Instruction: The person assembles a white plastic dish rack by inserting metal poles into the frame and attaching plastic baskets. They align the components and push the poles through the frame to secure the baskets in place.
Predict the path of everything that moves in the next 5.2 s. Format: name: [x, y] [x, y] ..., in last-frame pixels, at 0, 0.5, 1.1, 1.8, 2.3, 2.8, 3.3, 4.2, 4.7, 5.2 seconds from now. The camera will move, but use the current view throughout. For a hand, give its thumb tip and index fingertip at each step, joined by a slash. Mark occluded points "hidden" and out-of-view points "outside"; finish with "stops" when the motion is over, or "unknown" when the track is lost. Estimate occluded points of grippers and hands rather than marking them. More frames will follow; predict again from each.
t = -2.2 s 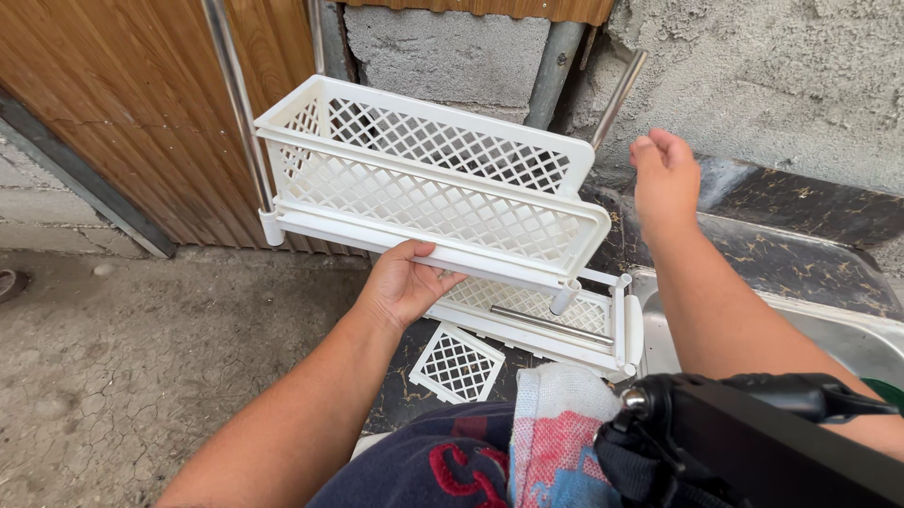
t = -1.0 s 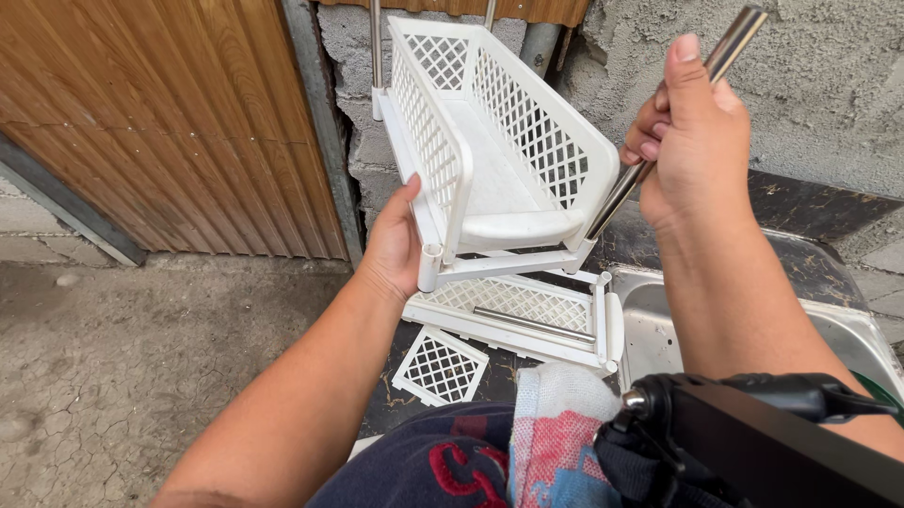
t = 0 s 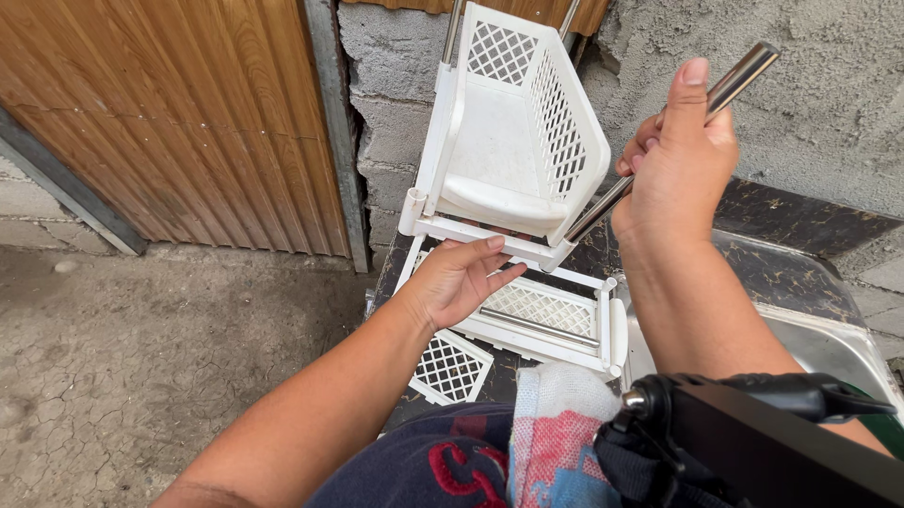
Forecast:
white plastic rack basket with frame: [508, 141] [501, 142] [493, 124] [490, 129] [484, 139] [475, 128] [487, 133] [477, 131] [478, 132] [469, 128]
steel pole: [671, 144] [636, 115] [631, 108] [630, 119] [619, 145] [593, 117] [615, 145] [596, 120] [594, 129] [589, 108]
steel pole: [453, 31] [459, 19] hidden hidden [448, 16] [428, 18] [449, 19] [438, 28] [440, 23] [425, 28]
left hand: [498, 234]/[507, 229] [499, 221]/[504, 196] [489, 213]/[494, 191] [486, 221]/[496, 197] [482, 229]/[492, 208] [476, 213]/[479, 189] [479, 222]/[487, 204] [475, 207]/[478, 189] stops
right hand: [702, 63]/[680, 115] [660, 32]/[641, 65] [694, 23]/[649, 49] [677, 18]/[641, 60] [628, 59]/[628, 96] [606, 98]/[608, 91] [637, 69]/[621, 119] [606, 37]/[609, 78] [600, 55]/[602, 76] [610, 51]/[611, 62]

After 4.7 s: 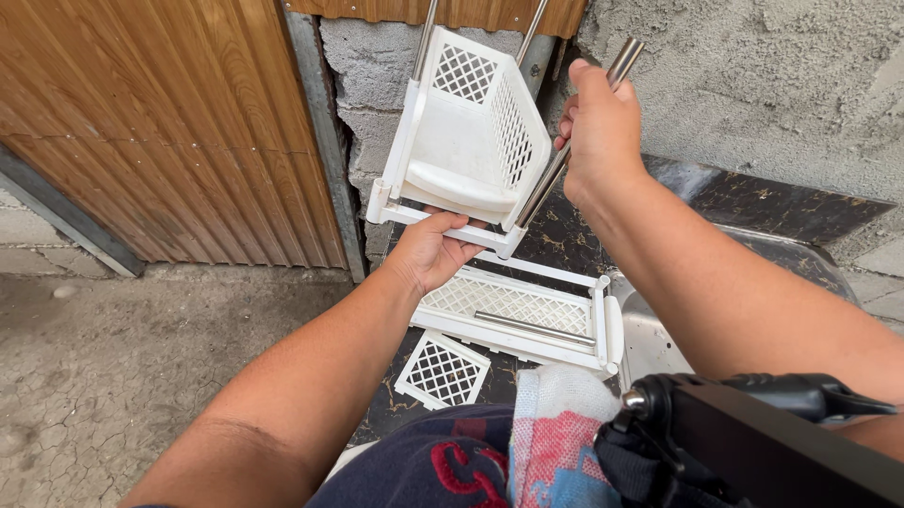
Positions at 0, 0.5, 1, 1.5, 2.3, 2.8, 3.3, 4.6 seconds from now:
white plastic rack basket with frame: [466, 141] [457, 137] [471, 147] [453, 154] [451, 162] [447, 169] [452, 176] [468, 200]
steel pole: [576, 135] [567, 113] [586, 132] [577, 124] [571, 149] [561, 168] [554, 159] [552, 151]
steel pole: [425, 38] [411, 43] [420, 48] [393, 59] [398, 60] [399, 63] [414, 62] [458, 109]
left hand: [464, 216]/[468, 199] [461, 212]/[464, 193] [469, 226]/[474, 204] [465, 230]/[469, 210] [456, 242]/[459, 224] [453, 251]/[458, 230] [456, 253]/[461, 232] [456, 232]/[469, 229]
right hand: [579, 65]/[582, 84] [587, 61]/[590, 71] [586, 82]/[586, 103] [577, 98]/[620, 71] [583, 72]/[585, 79] [596, 59]/[576, 121] [562, 94]/[567, 82] [573, 118]/[555, 110]

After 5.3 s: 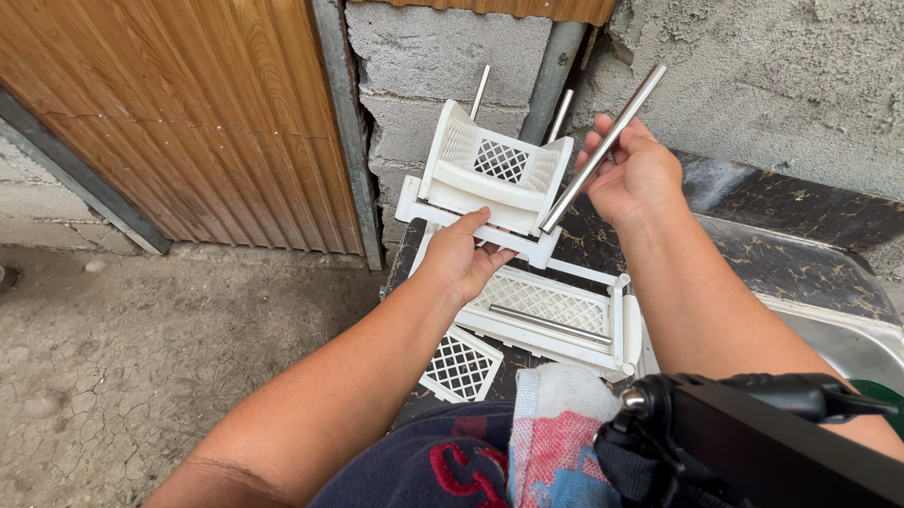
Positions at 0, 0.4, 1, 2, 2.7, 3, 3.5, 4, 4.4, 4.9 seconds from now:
white plastic rack basket with frame: [492, 176] [490, 179] [484, 190] [471, 172] [544, 112] [529, 129] [510, 107] [513, 164] [533, 198] [537, 218]
steel pole: [603, 148] [656, 166] [550, 288] [545, 296] stops
steel pole: [480, 92] [483, 95] [492, 98] [510, 85] [675, 50] [709, 57] [740, 30] [757, 98] [709, 184] [644, 184]
left hand: [484, 211]/[492, 209] [476, 216]/[486, 214] [472, 227]/[478, 221] [444, 220]/[453, 202] [391, 153]/[431, 137] [526, 198]/[513, 178] [484, 158]/[488, 146] [454, 187]/[472, 183] [465, 190]/[483, 195] [478, 190]/[486, 211]
right hand: [627, 129]/[618, 115] [670, 148]/[671, 141] [585, 298]/[573, 302] [587, 249]/[567, 258] [628, 189]/[611, 180] [594, 201]/[574, 192] [533, 254]/[530, 226] [662, 226]/[649, 183] [643, 230]/[626, 217] [594, 225]/[591, 216]

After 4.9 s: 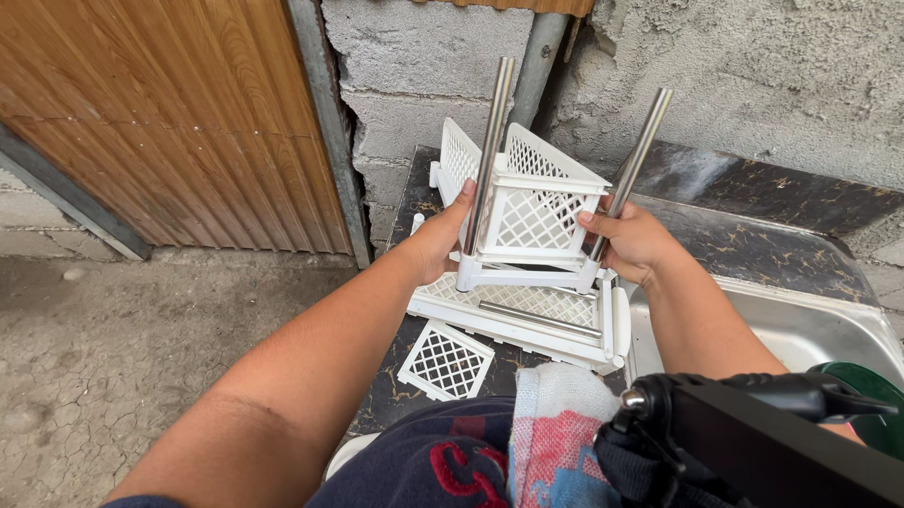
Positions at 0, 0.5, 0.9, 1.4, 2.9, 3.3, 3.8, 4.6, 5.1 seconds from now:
white plastic rack basket with frame: [525, 209] [508, 194] [502, 194] [504, 172] [503, 161] [505, 165] [511, 167] [507, 168] [497, 174]
steel pole: [631, 172] [605, 140] [600, 149] [612, 112] [598, 94] [605, 106] [607, 101] [606, 105] [593, 117]
left hand: [465, 181]/[474, 204] [472, 206]/[452, 202] [465, 198]/[444, 179] [451, 164]/[461, 180] [448, 144]/[452, 172] [452, 144]/[454, 173] [452, 148]/[457, 176] [445, 147]/[452, 174] [439, 154]/[444, 187]
right hand: [582, 215]/[580, 206] [556, 191]/[561, 182] [553, 192]/[551, 182] [581, 156]/[576, 159] [576, 111]/[575, 150] [559, 142]/[583, 137] [578, 107]/[582, 142] [589, 95]/[588, 140] [548, 155]/[566, 156]

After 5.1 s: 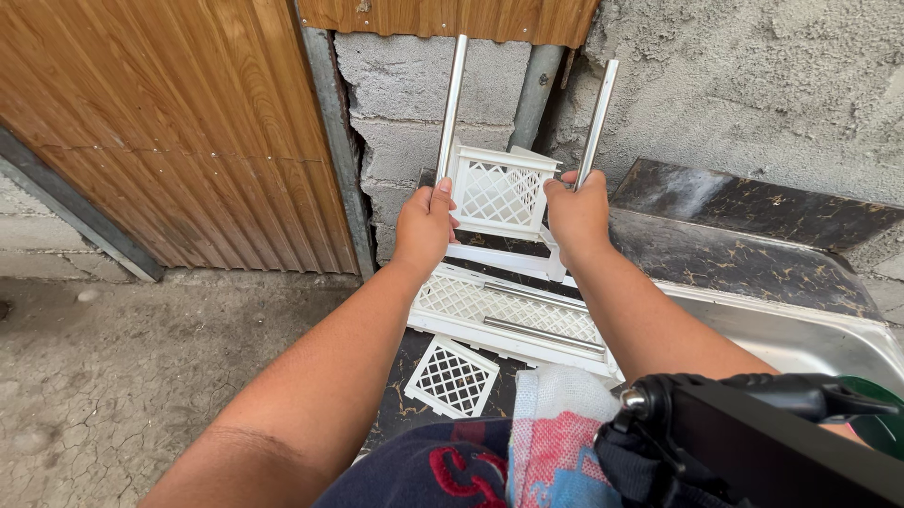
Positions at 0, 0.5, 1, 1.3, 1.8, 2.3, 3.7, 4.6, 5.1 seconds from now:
steel pole: [592, 144] [591, 145] [600, 141] [596, 146] [598, 148] [595, 145] [602, 157] [605, 157] [598, 151]
left hand: [447, 179]/[452, 210] [450, 187]/[456, 219] [458, 187]/[466, 218] [455, 186]/[461, 219] [451, 185]/[458, 218] [448, 188]/[456, 220] [456, 190]/[463, 222] stops
right hand: [550, 180]/[567, 180] [560, 161]/[567, 185] [562, 204]/[584, 181] [554, 188]/[570, 195] [571, 180]/[579, 175] [580, 151]/[574, 190] [557, 192]/[580, 179] [558, 175]/[583, 170] [589, 158]/[574, 177]

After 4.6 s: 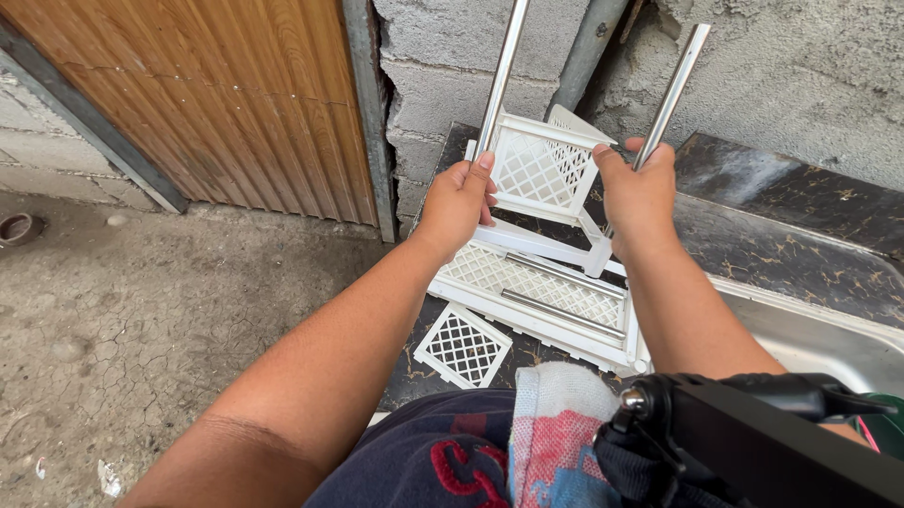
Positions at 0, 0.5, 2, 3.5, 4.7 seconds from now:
steel pole: [658, 130] [651, 122] [647, 128] [646, 116] [640, 103]
right hand: [600, 146]/[629, 143] [640, 129]/[618, 150] [612, 149]/[615, 179] [611, 152]/[643, 140] [601, 150]/[608, 163]

